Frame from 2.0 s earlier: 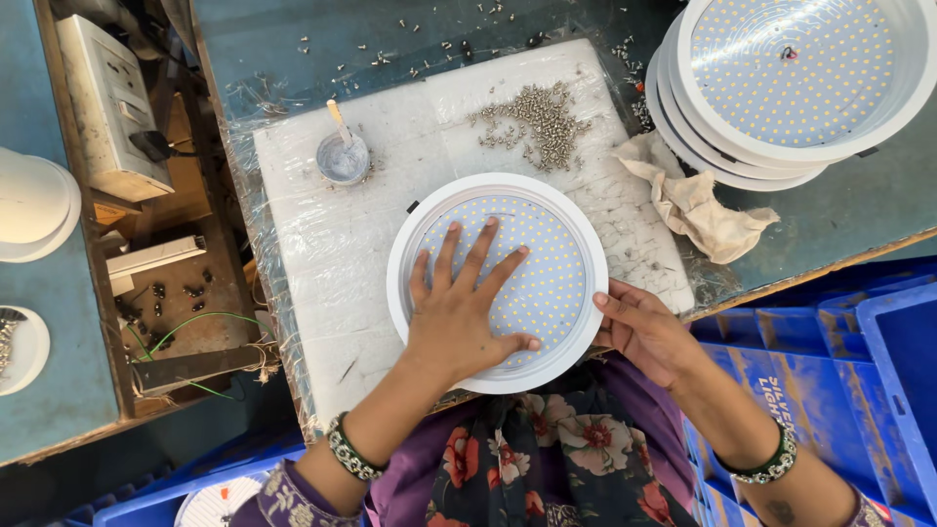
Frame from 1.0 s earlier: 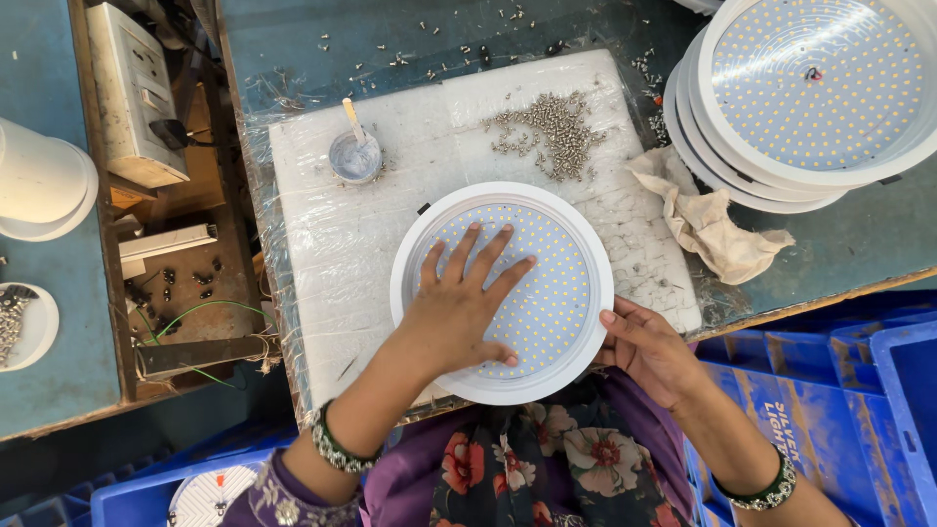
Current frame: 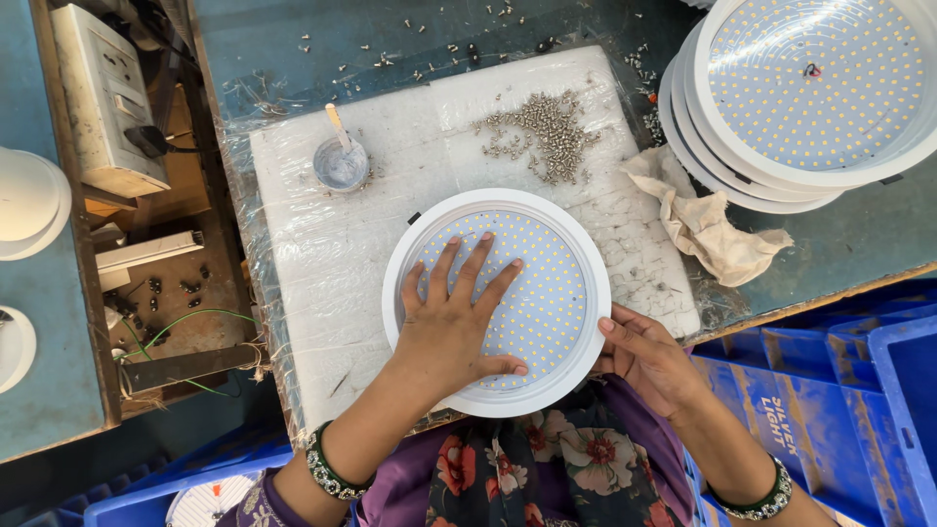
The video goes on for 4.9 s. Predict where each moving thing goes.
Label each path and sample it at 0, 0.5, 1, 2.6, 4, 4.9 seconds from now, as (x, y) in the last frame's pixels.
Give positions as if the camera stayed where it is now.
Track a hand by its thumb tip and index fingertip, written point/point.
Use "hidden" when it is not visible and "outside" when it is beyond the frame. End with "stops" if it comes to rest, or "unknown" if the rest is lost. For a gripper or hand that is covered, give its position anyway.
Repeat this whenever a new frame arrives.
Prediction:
round white LED light housing with LED board: (496, 302) (488, 324) (525, 352) (522, 370) stops
small silver screw: hidden hidden hidden (501, 368) (609, 373) (606, 377)
left hand: (526, 382)/(517, 264) (518, 396)/(511, 281) (608, 191)/(630, 174) (494, 373)/(493, 345) (600, 374)/(610, 320) (599, 377)/(610, 327)
right hand: (604, 318)/(576, 311) (598, 335)/(570, 325) (630, 367)/(609, 341) unknown

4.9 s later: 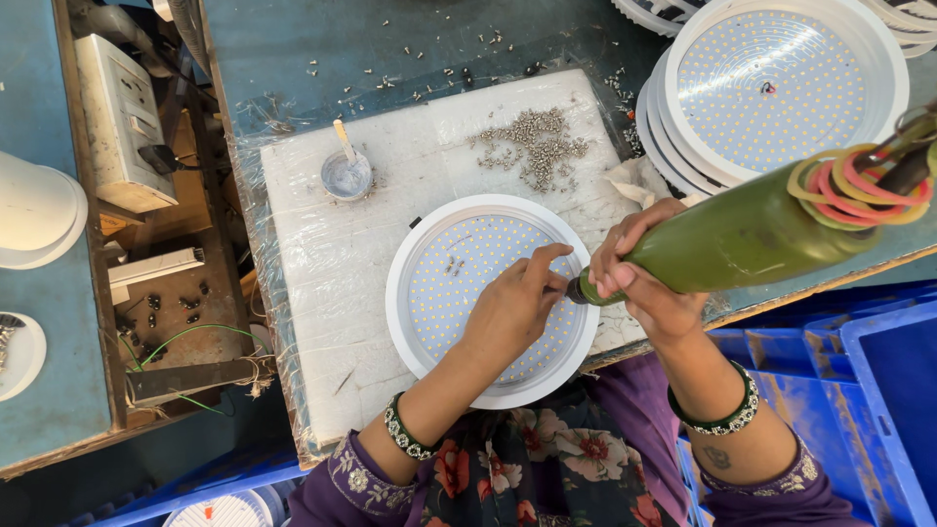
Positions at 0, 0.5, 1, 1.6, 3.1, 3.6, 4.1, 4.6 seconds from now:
green electric screwdriver: (739, 234) (723, 205) (721, 206) (728, 184) (711, 216) (681, 227) (658, 240) (644, 216)
small silver screw: hidden hidden hidden hidden (529, 309) (514, 283) (508, 284) hidden
left hand: (558, 298)/(564, 249) (562, 305)/(568, 240) (563, 304)/(568, 240) (459, 272)/(461, 262) (528, 309)/(520, 272) (517, 288)/(515, 244) (513, 287)/(510, 244) (514, 324)/(499, 245)
right hand: (620, 270)/(632, 240) (611, 258)/(619, 227) (612, 255)/(621, 228) (628, 252)/(635, 225) (613, 276)/(613, 245) (561, 260)/(578, 233) (542, 270)/(562, 243) (533, 261)/(549, 236)

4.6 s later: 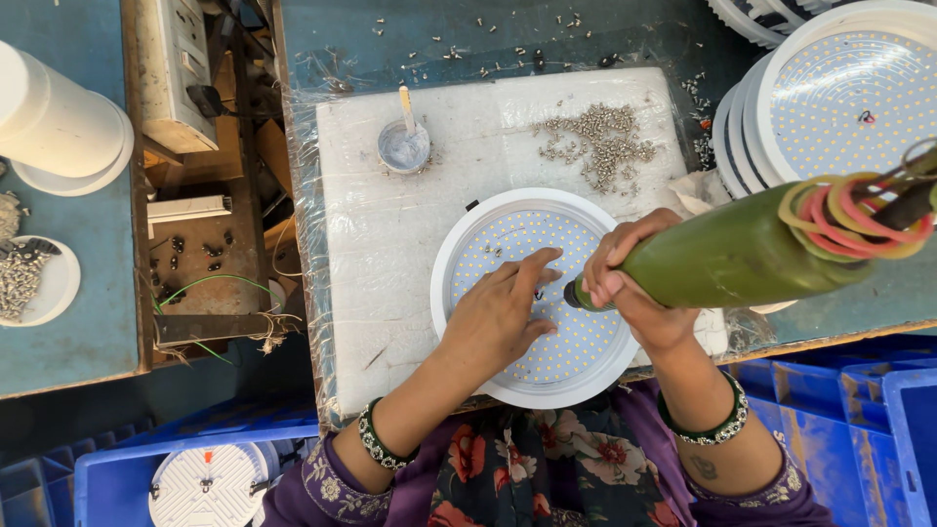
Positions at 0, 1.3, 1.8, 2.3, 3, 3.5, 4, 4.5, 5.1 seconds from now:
green electric screwdriver: (739, 253) (847, 217) (850, 217) (856, 240) (862, 257) (693, 227) (651, 235) (603, 223) (796, 169)
small silver screw: hidden hidden hidden (552, 289) (572, 305) (515, 287) (505, 288) (506, 292) (507, 296)
left hand: (553, 333)/(555, 251) (501, 259)/(499, 244) (484, 242)/(491, 230) (547, 291)/(552, 277) (564, 306)/(571, 298) (516, 290)/(510, 257) (500, 289)/(500, 255) (495, 305)/(490, 255) (490, 253)/(493, 245)
right hand: (603, 279)/(623, 255) (683, 266)/(700, 244) (689, 266)/(703, 251) (696, 286)/(707, 259) (690, 296)/(700, 262) (565, 267)/(586, 239) (534, 268)/(551, 244) (506, 263)/(521, 247) (646, 238)/(660, 214)

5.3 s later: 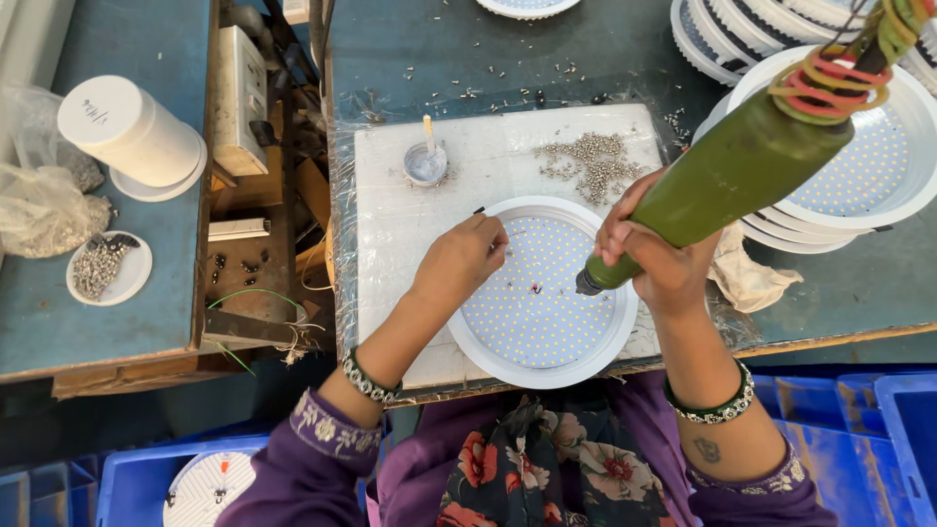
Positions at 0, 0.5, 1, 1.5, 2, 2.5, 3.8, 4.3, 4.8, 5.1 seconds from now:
green electric screwdriver: (728, 176) (724, 159) (749, 163) (747, 151) (739, 162) (658, 184) (687, 140) (717, 130) (733, 128) (725, 143)
small silver screw: hidden hidden hidden (557, 282) (555, 278) (536, 259) (539, 267) stops
left hand: (503, 249)/(499, 243) (513, 267)/(512, 260) (530, 260)/(530, 249) (546, 280)/(539, 252) (541, 273)/(540, 245) (533, 263)/(529, 224) (507, 262)/(508, 249) (539, 259)/(536, 250) (546, 259)/(537, 229) (543, 265)/(534, 232)
right hand: (622, 226)/(629, 204) (607, 223)/(617, 196) (631, 222)/(641, 200) (616, 214)/(625, 195) (613, 215)/(627, 197) (571, 210)/(586, 194) (590, 190)/(602, 173) (605, 186)/(618, 164) (614, 186)/(626, 167) (606, 204)/(619, 181)

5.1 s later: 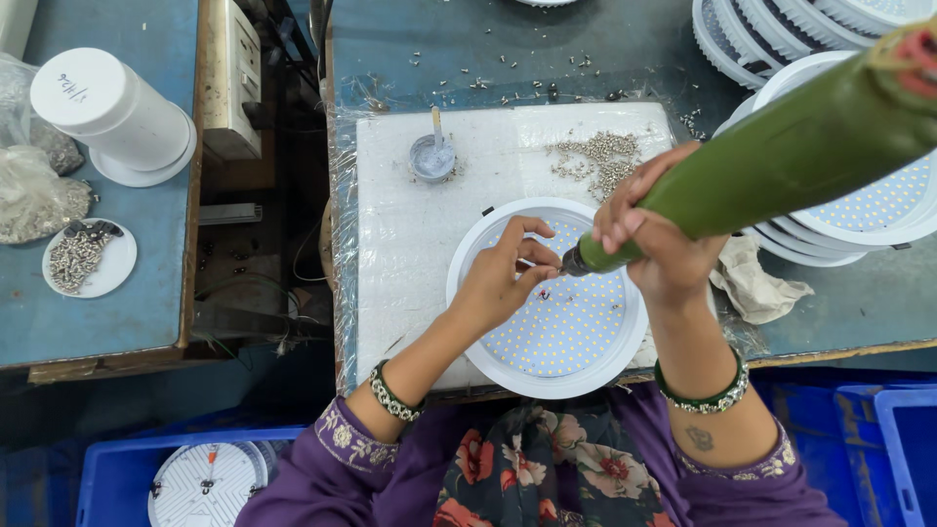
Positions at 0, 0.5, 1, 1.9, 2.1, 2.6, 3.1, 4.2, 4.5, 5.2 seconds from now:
green electric screwdriver: (769, 158) (676, 284) (658, 271) (878, 235) (898, 269) (882, 273) (819, 247) (787, 292) (769, 303) (739, 323)
small silver screw: (561, 271) (538, 318) (539, 321) stops
small silver screw: hidden hidden hidden hidden hidden (594, 169) (524, 273) (558, 348) (555, 351) (546, 359)
left hand: (552, 271)/(544, 236) (535, 321)/(536, 281) (528, 316)/(531, 281) (563, 240)/(560, 214) (622, 198)/(625, 164) (611, 175)/(606, 170) (525, 283)/(526, 272) (551, 349)/(546, 306) (548, 349)/(545, 308) (541, 359)/(538, 315)
right hand: (631, 216)/(646, 192) (577, 302)/(594, 281) (569, 294)/(581, 275) (730, 269)/(747, 254) (753, 294)/(772, 284) (739, 305)/(758, 281) (680, 286)/(697, 261) (637, 322)/(652, 298) (628, 329)/(646, 303) (610, 347)/(626, 322)

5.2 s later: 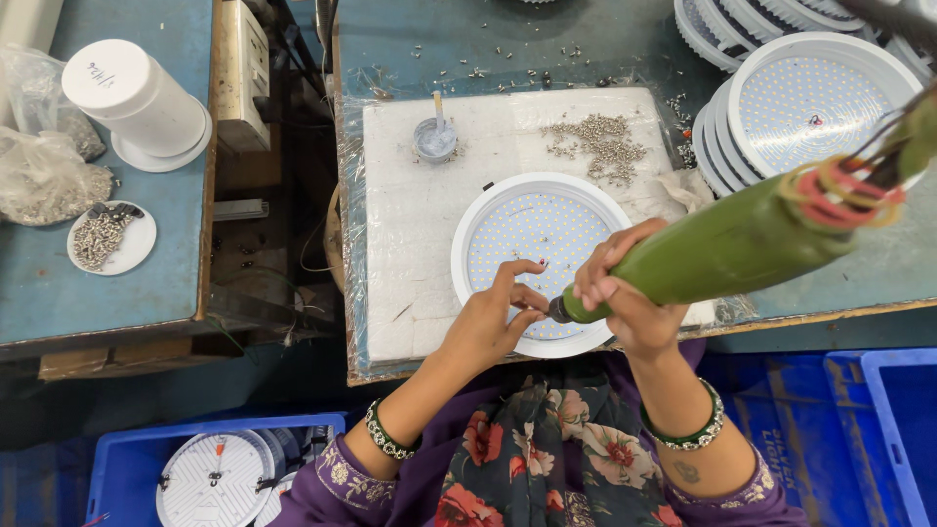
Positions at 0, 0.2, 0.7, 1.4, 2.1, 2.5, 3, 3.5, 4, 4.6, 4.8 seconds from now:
green electric screwdriver: (720, 246) (669, 278) (651, 294) (641, 302) (656, 256) (756, 199) (770, 173) (749, 164) (709, 191) (543, 156) (547, 163)
small silver screw: hidden hidden hidden hidden hidden hidden hidden (546, 284) (532, 277) (474, 237) (474, 242)
left hand: (541, 314)/(537, 271) (532, 324)/(535, 281) (529, 343)/(534, 294) (510, 353)/(525, 335) (521, 359)/(521, 334) (513, 254)/(510, 242) (513, 251)/(514, 242) (540, 287)/(525, 259) (525, 278)/(512, 243) (468, 247)/(465, 210) (470, 249)/(466, 213)
right hand: (604, 280)/(619, 257) (577, 299)/(594, 277) (564, 311)/(581, 290) (555, 315)/(572, 295) (568, 298)/(584, 274) (643, 251)/(653, 232) (654, 230)/(665, 210) (620, 218)/(633, 198) (583, 227)/(603, 202) (478, 192)/(487, 185) (483, 198)/(491, 188)

